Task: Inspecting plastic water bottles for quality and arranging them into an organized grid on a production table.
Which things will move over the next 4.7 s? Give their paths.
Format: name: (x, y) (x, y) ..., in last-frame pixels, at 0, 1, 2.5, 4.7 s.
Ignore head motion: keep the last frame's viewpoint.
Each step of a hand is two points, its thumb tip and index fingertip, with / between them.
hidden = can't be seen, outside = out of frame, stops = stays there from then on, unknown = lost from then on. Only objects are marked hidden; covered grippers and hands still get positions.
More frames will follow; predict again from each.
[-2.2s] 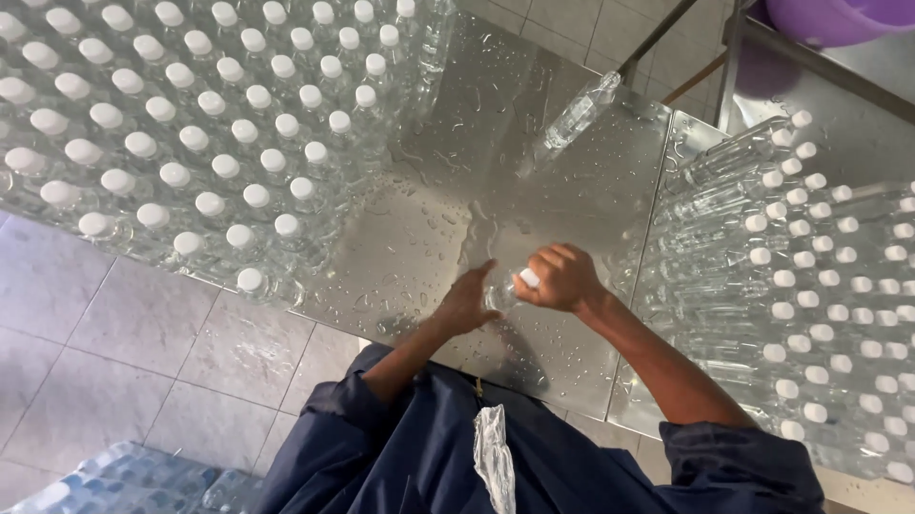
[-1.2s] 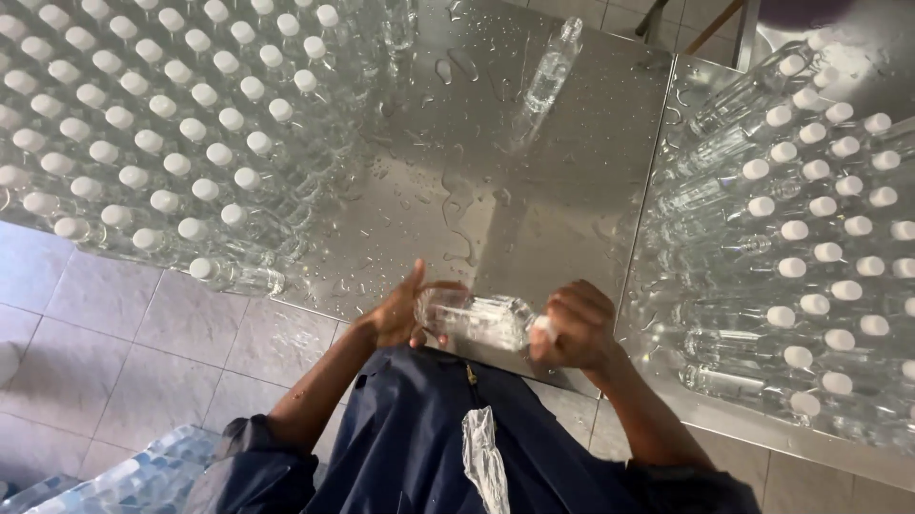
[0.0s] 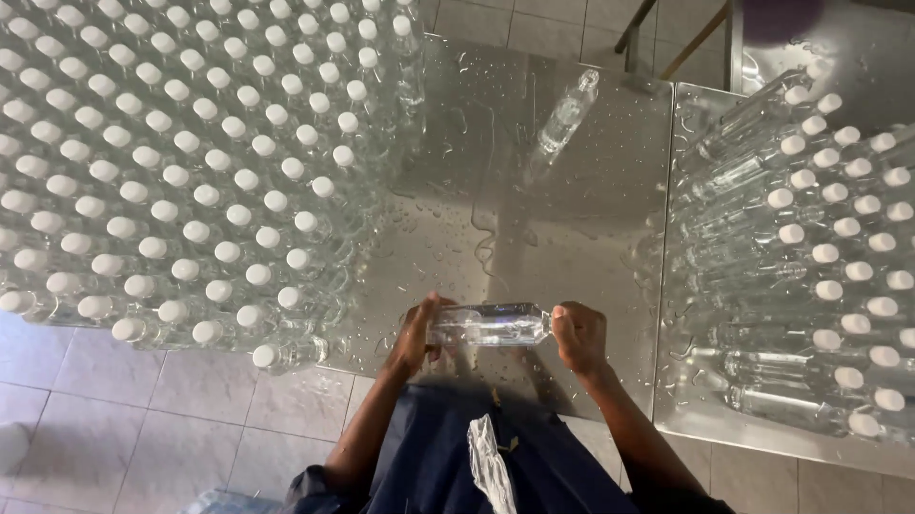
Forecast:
clear water bottle with white cap: (490, 326) (410, 106) (398, 92) (398, 92)
left hand: (430, 295)/(457, 308) (443, 282)/(439, 264) (479, 257)/(535, 298) (491, 321)/(490, 298)
right hand: (557, 307)/(568, 339) (407, 79)/(432, 84) (595, 311)/(601, 267) (592, 300)/(591, 316)

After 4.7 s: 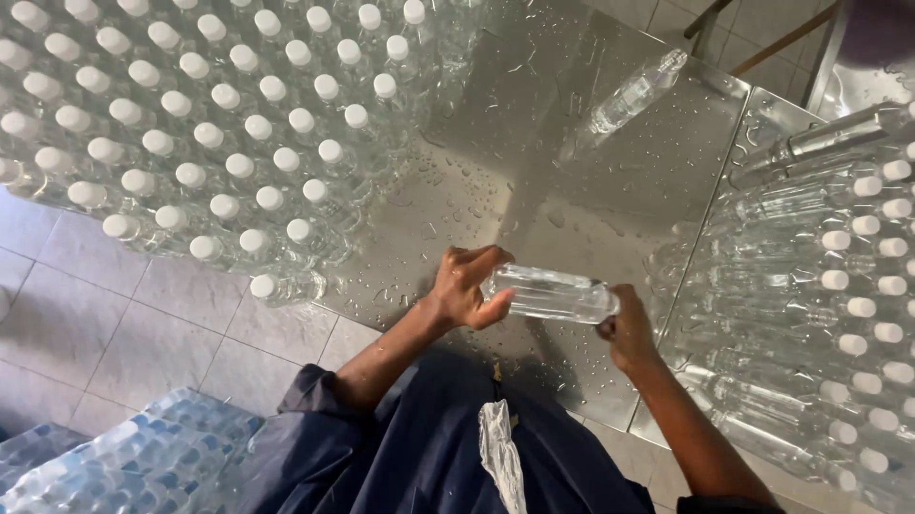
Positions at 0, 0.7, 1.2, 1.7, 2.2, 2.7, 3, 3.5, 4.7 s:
clear water bottle with white cap: (555, 296) (445, 62) hidden hidden hidden hidden hidden hidden hidden
clear plastic water bottle: hidden hidden hidden (742, 252) (631, 223) (583, 220) (572, 210) (567, 209) (521, 220)
white bottle cap: hidden hidden hidden (777, 248) (652, 207) (604, 193) (587, 185) (581, 187) (537, 200)
left hand: (509, 289)/(510, 266) (456, 218)/(455, 197) (463, 221)/(466, 205) (722, 269)/(744, 233) (628, 242)/(625, 213) (535, 248)/(539, 215) (515, 247)/(519, 221) (519, 243)/(526, 223) (545, 216)/(544, 192)
right hand: (611, 289)/(606, 304) (453, 33)/(479, 46) (540, 195)/(550, 184) (610, 325)/(651, 317) (608, 325)/(646, 318) (552, 229)/(596, 204) (542, 220)/(577, 204) (541, 222)/(572, 204) (495, 228)/(521, 201)

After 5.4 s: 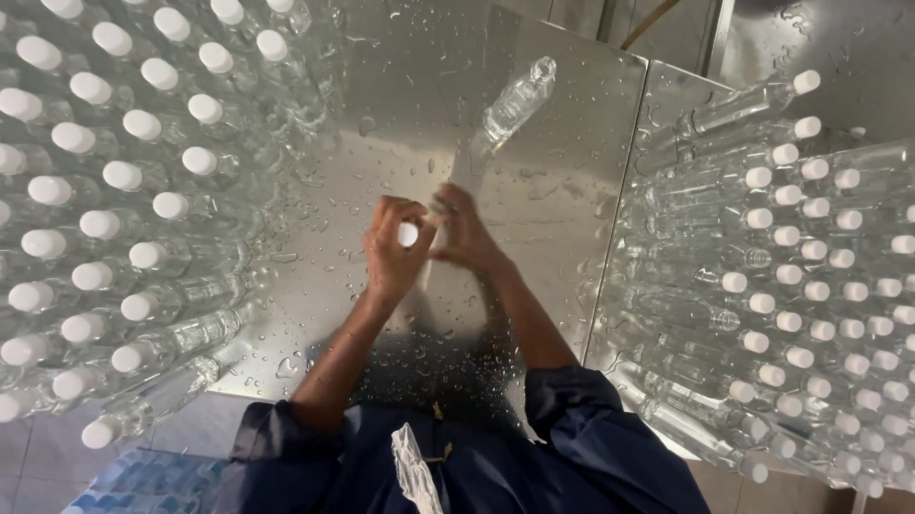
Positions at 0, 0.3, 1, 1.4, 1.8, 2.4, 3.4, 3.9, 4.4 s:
clear plastic water bottle: (415, 246) (431, 253) (429, 267) (422, 256) (412, 277) (404, 274) (510, 289) stops
clear plastic water bottle: (518, 103) (518, 98) (491, 314) (470, 334) (470, 331) (450, 361) (442, 385) (556, 265) hidden
white bottle cap: (407, 234) (432, 246) (423, 276) (418, 253) (406, 285) (376, 248) (328, 264) (414, 276) (382, 255)
left hand: (435, 222)/(427, 209) (457, 251)/(455, 219) (437, 292)/(455, 261) (446, 264)/(426, 246) (415, 308)/(435, 264) (372, 247)/(401, 244) (328, 262)/(337, 243) (420, 288)/(421, 261) (376, 253)/(397, 244)
right hand: (424, 245)/(453, 183) (487, 102)/(537, 77) (463, 322)/(497, 292) (446, 346)/(479, 314) (448, 345)/(480, 312) (431, 367)/(457, 317) (443, 390)/(443, 332) (517, 280)/(569, 262) (450, 302)/(483, 260)

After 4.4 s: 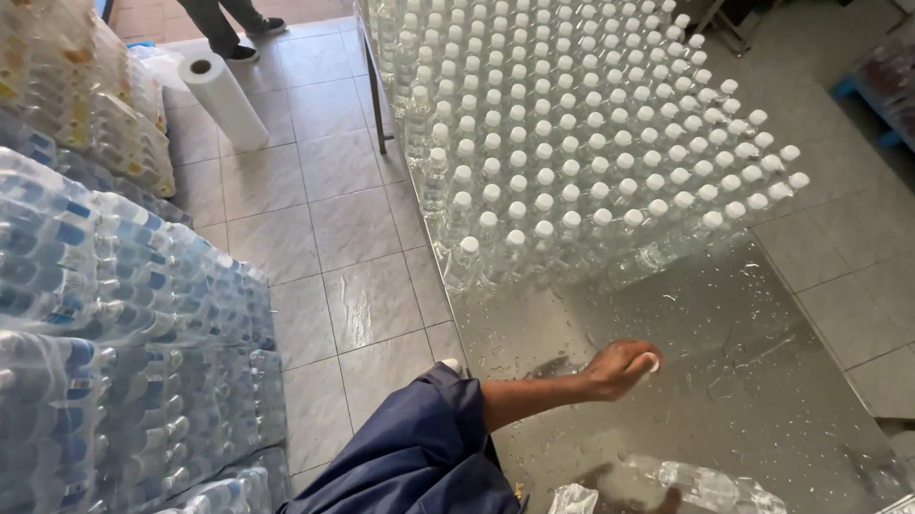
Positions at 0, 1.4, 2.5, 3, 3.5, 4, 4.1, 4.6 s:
clear plastic water bottle: hidden (576, 403) (529, 430) (572, 430) (576, 470) (541, 455) (548, 433) (619, 275)
white bottle cap: (650, 363) (546, 337) hidden (557, 352) (545, 392) (592, 311) (600, 297) (635, 237)
left hand: (657, 357)/(662, 369) (566, 322)/(538, 343) (526, 362)/(506, 356) (580, 341)/(559, 356) (569, 375)/(544, 391) (605, 441)/(581, 405) (606, 431)/(586, 393) (637, 258)/(641, 231)
right hand: (613, 447)/(656, 455) (571, 440)/(608, 441) (545, 489)/(565, 463) (599, 499)/(603, 486) outside (534, 446)/(510, 445) (544, 423)/(522, 418) (589, 374)/(579, 375)

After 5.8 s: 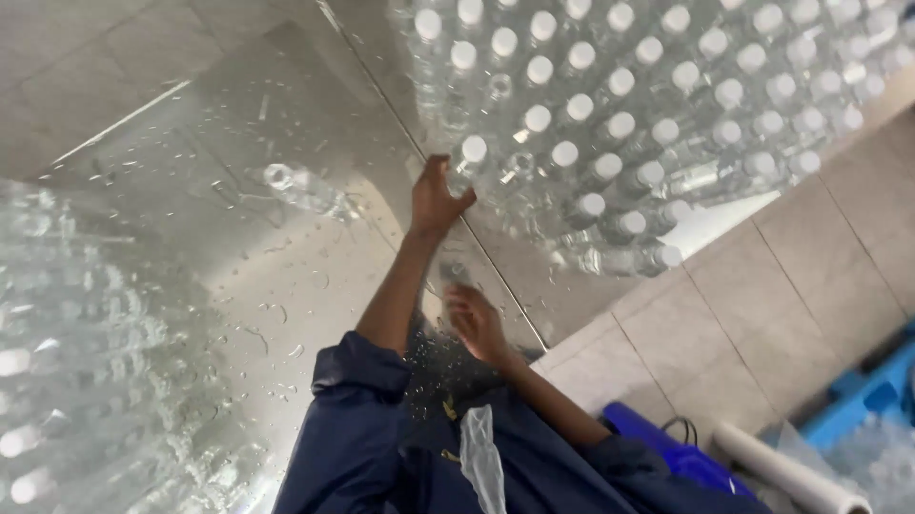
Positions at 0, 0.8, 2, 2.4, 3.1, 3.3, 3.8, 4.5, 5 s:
clear water bottle with white cap: (462, 171) (378, 315) (313, 408) (343, 402) (342, 428) (319, 446) (317, 493) (327, 438) (391, 490)
left hand: (474, 194)/(449, 159) (342, 372)/(344, 361) (309, 370)/(343, 338) (289, 400)/(306, 394) (305, 490)/(289, 448) (256, 495)/(275, 434) outside outside/(268, 487) (332, 427)/(391, 425)
right hand: (443, 311)/(447, 291) (380, 338)/(379, 328) (268, 480)/(232, 449) (364, 391)/(357, 372) (373, 350)/(387, 357) (357, 407)/(354, 384) (381, 372)/(371, 378) (382, 353)/(397, 359) outside/(409, 496)

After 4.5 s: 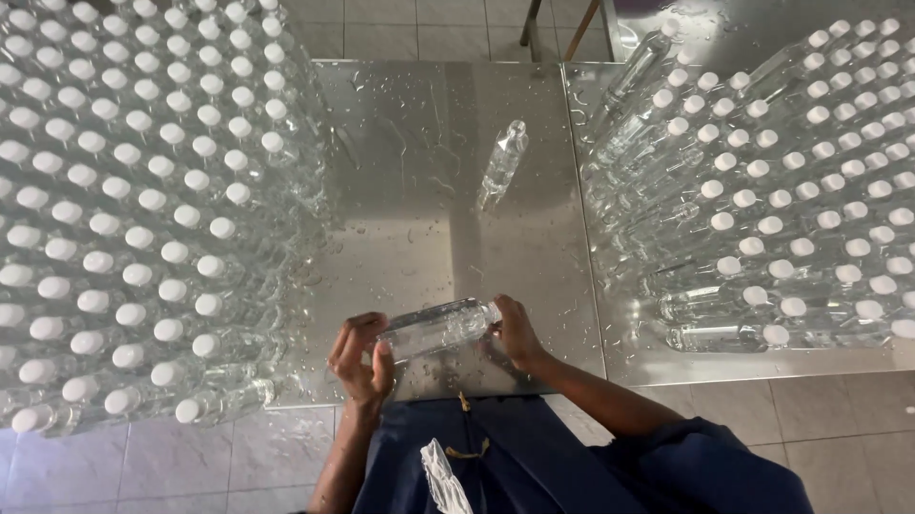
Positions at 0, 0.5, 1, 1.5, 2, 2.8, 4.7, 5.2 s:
clear water bottle with white cap: (433, 330) (471, 393) (440, 325) (344, 253) hidden hidden hidden hidden
clear water bottle with white cap: hidden hidden hidden hidden hidden (600, 192) (467, 308) (480, 381)
left hand: (381, 342)/(391, 327) (430, 330)/(466, 362) (394, 327)/(394, 312) (357, 307)/(350, 291) (505, 267)/(510, 255) (606, 215)/(592, 178) (386, 334)/(404, 291) (451, 319)/(484, 368)
right hand: (497, 299)/(496, 316) (506, 426)/(519, 381) (476, 303)/(482, 327) (333, 229)/(373, 233) (355, 243)/(353, 226) (590, 284)/(589, 274) (539, 259)/(543, 266) (501, 398)/(515, 371)

